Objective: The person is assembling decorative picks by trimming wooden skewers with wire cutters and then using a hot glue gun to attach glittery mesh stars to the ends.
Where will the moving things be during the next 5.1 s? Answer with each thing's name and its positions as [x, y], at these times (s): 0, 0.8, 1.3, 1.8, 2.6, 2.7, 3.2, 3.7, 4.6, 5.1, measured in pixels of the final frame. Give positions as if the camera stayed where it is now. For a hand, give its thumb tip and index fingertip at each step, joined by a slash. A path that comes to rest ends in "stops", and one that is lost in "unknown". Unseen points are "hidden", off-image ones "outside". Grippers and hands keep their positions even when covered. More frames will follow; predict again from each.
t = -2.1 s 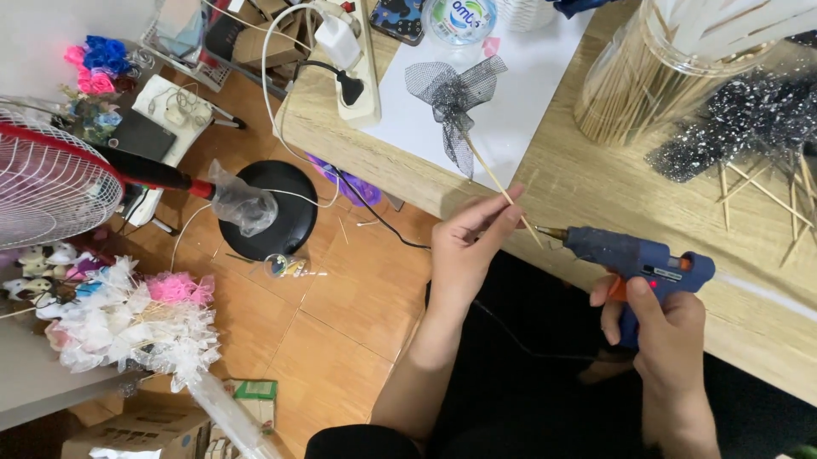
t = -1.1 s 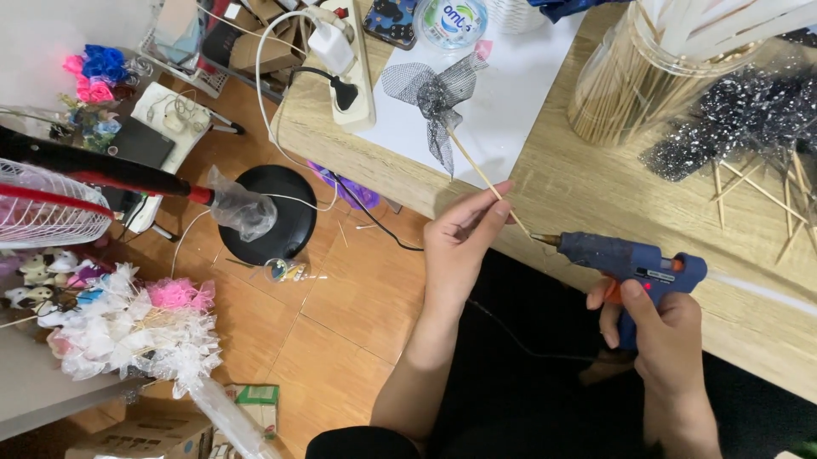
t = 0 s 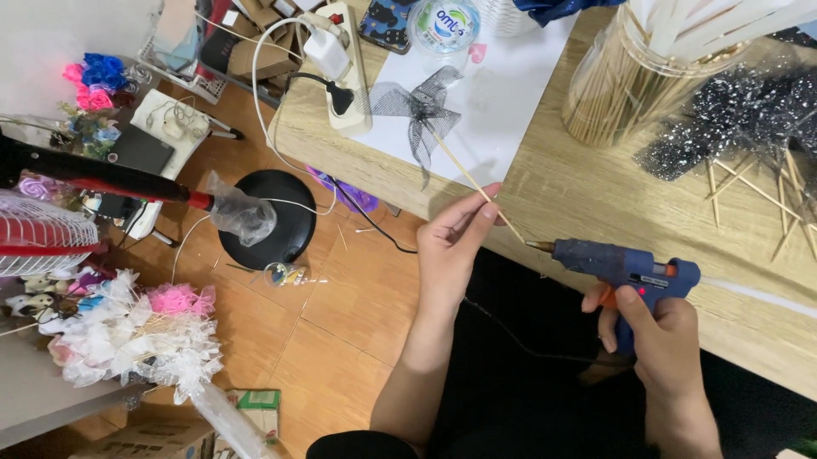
blue hot glue gun: [624, 269] [623, 266] [623, 266] [617, 258] [620, 261] [619, 260] [569, 154] [538, 158] [614, 180] [614, 180]
skewer with black glitter mesh star: [437, 138] [443, 141] [432, 136] [447, 135] [457, 135] [464, 135] [395, 162] [417, 149] [725, 208] outside
left hand: [494, 212]/[495, 186] [498, 215]/[499, 188] [492, 210]/[491, 185] [497, 215]/[498, 191] [502, 218]/[503, 191] [504, 221]/[506, 196] [461, 203]/[453, 188] [480, 211]/[472, 192] [743, 291]/[740, 267] outside
right hand: [627, 282]/[606, 275] [625, 283]/[606, 272] [626, 283]/[606, 276] [619, 276]/[600, 269] [620, 280]/[601, 270] [619, 278]/[600, 269] [574, 164]/[567, 171] [536, 192]/[551, 185] outside outside

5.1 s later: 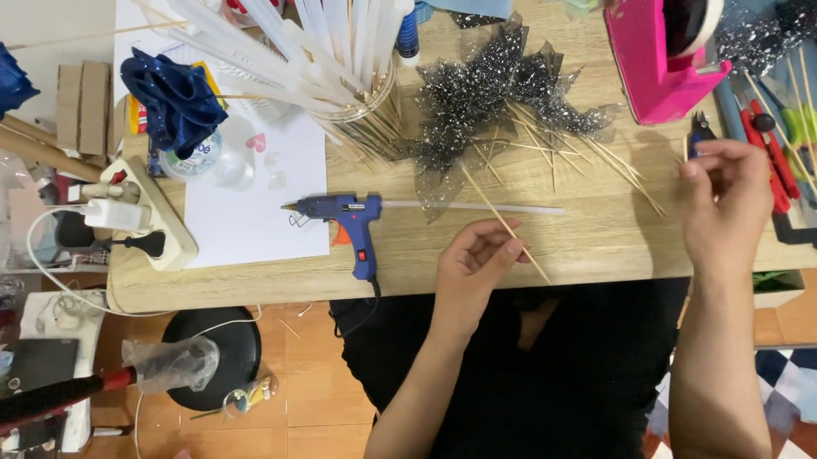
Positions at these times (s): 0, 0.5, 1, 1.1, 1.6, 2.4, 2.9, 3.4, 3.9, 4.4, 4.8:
skewer with black glitter mesh star: [467, 176] [441, 199] [417, 204] [415, 203] [412, 207] [426, 207] [442, 209] [467, 217] [469, 218] [471, 219] [464, 222]
short wooden skewer piece: [686, 156] [606, 278] [569, 291] [567, 292] [566, 297] [558, 290] [568, 278] [594, 287] [596, 286] [594, 286] [590, 283]
left hand: [517, 249]/[515, 226] [510, 262]/[504, 240] [492, 266]/[485, 243] [489, 264]/[482, 241] [486, 264]/[478, 247] [487, 255]/[480, 242] [509, 254]/[502, 243] [530, 262]/[524, 249] [534, 263]/[528, 250] [538, 265]/[529, 249] [531, 263]/[523, 248]
right hand: [691, 165]/[710, 146] [610, 284]/[620, 276] [566, 304]/[567, 285] [563, 304]/[565, 288] [552, 303]/[553, 289] [546, 302]/[547, 282] [545, 288]/[566, 262] [568, 280]/[581, 273] [571, 278]/[585, 275] [574, 276]/[583, 273] [564, 281]/[582, 270]

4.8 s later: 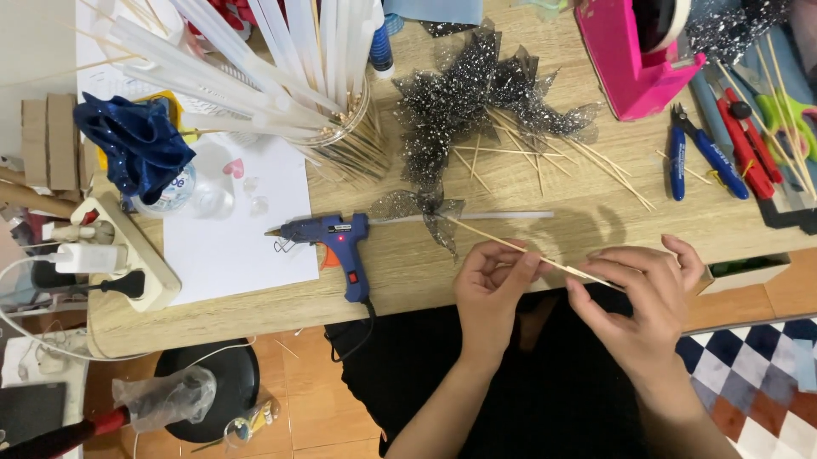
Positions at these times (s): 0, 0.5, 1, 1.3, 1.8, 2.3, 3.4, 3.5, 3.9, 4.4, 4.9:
skewer with black glitter mesh star: [460, 224] [463, 221] [464, 220] [464, 214] [538, 159] [531, 150] [546, 132] [554, 138] stops
short wooden skewer piece: [594, 279] [596, 278] [594, 283] [581, 275] [556, 256] [561, 255] [574, 239] [572, 246] stops
left hand: [531, 262]/[522, 247] [529, 259]/[520, 244] [527, 258]/[520, 244] [528, 255]/[519, 237] [548, 225]/[548, 201] [546, 215]/[546, 194] [565, 204]/[566, 176] [566, 209]/[568, 182] stops
right hand: [567, 278]/[585, 267] [572, 274]/[591, 269] [574, 275]/[587, 264] [564, 283]/[577, 262] [741, 241]/[745, 250] [677, 239]/[670, 225] [798, 18]/[747, 41] [733, 25]/[716, 47] [688, 33]/[683, 51] [716, 54]/[717, 63] [707, 64]/[714, 87]

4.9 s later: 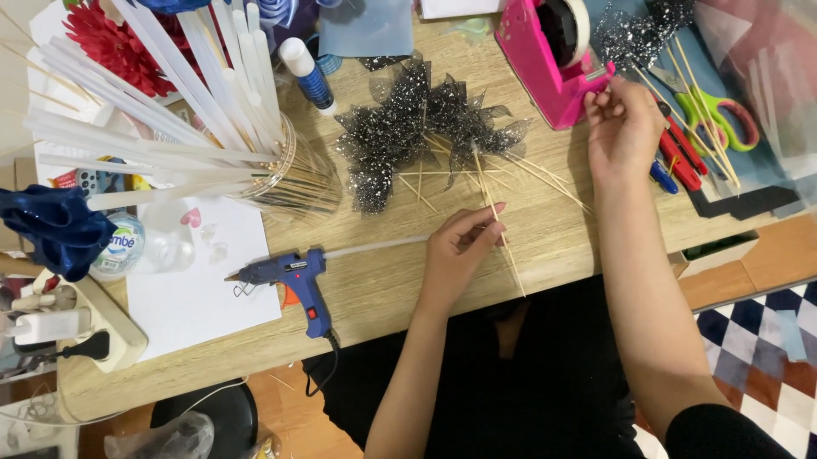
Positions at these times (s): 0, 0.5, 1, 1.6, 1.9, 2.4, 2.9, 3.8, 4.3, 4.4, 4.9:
skewer with black glitter mesh star: [481, 170] [475, 168] [473, 167] [456, 170] [481, 185] [505, 190] [505, 189] [504, 188] [499, 190] [510, 189] [533, 175]
short wooden skewer piece: [514, 266] [511, 265] [512, 262] [520, 263] [526, 296] [527, 305] [530, 306] [542, 311] [549, 315] [548, 310] [528, 315]
piece of clear tape: [596, 79] [595, 83] [590, 84] [576, 123] [566, 284] [543, 300] [535, 294] [537, 289] [540, 289] [542, 288] [531, 286]
left hand: [501, 231]/[503, 208] [498, 228]/[496, 205] [498, 226]/[480, 204] [502, 228]/[495, 212] [514, 268]/[507, 251] [524, 287]/[523, 270] [521, 286]/[524, 269] [528, 294]/[529, 270] [532, 302]/[526, 282] [531, 301]/[528, 278] [532, 293]/[527, 275]
right hand: [616, 82]/[624, 102] [606, 88]/[612, 106] [600, 90]/[600, 105] [584, 119]/[589, 152] [567, 280]/[587, 302] [542, 296]/[562, 319] [537, 294]/[556, 313] [544, 289]/[563, 311] [550, 291]/[552, 306] [550, 289]/[564, 310] [534, 290]/[562, 313]

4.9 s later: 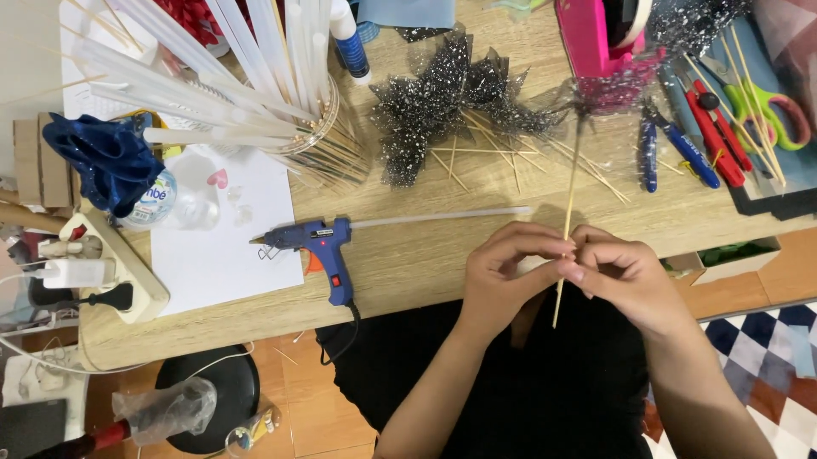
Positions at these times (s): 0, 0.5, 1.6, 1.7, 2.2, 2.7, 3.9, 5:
skewer with black glitter mesh star: [577, 150] [530, 172] [515, 178] [516, 179] [516, 182] [499, 193] [453, 194] [466, 250]
short wooden skewer piece: [559, 295] [559, 281] [564, 286] [563, 286] [563, 289] [581, 290] [577, 250] [566, 248]
piece of clear tape: [564, 265] [555, 261] [558, 270] [557, 270] [558, 274] [565, 270] [560, 243] [551, 249]
left hand: [568, 271]/[564, 252] [550, 258]/[534, 240] [551, 257]/[544, 224] [551, 256]/[542, 223] [551, 258]/[546, 220] [551, 251]/[544, 232] [536, 237]/[522, 224] [535, 251]/[533, 251]
right hand: [566, 271]/[593, 296] [561, 266]/[568, 289] [574, 275]/[584, 297] [571, 280]/[581, 297] [573, 276]/[581, 289] [564, 256]/[564, 292] [564, 256]/[571, 268] [563, 238]/[569, 234]

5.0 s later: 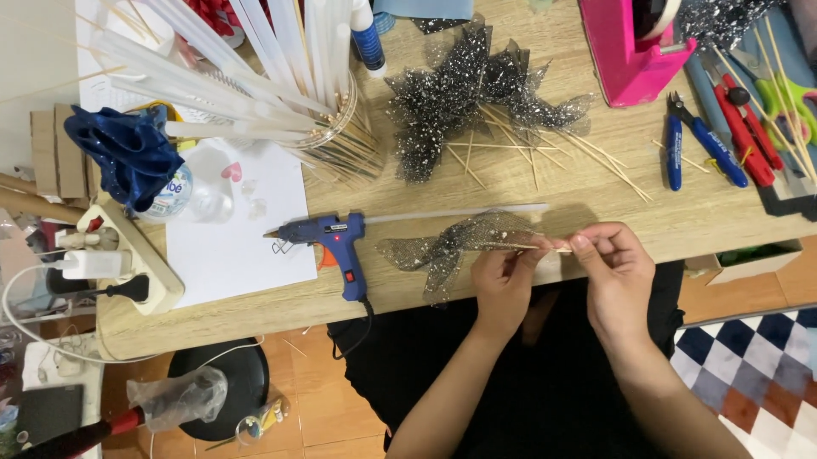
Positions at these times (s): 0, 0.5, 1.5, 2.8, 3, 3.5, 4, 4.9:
skewer with black glitter mesh star: [475, 247] [479, 222] [489, 227] [508, 206] [509, 202] [515, 202] [502, 201] [483, 207]
short wooden skewer piece: [577, 247] [601, 243] [592, 241] [601, 239] [611, 259] [634, 267] [633, 264] [587, 240]
piece of clear tape: [562, 247] [585, 239] [579, 238] [589, 235] [594, 248] [609, 253] [601, 248] [568, 233]
left hand: [546, 249]/[544, 250] [575, 257]/[562, 237] [571, 238]/[573, 235] [586, 234]/[582, 230] [588, 245]/[586, 241] [595, 251]/[593, 242] [585, 245]/[580, 240] [563, 233]/[556, 228]
right hand: [574, 237]/[580, 233] [599, 238]/[615, 238] [596, 236]/[600, 229] [599, 231]/[608, 222] [604, 241]/[599, 239] [628, 248]/[623, 234] [602, 255]/[611, 246] [670, 282]/[665, 266]

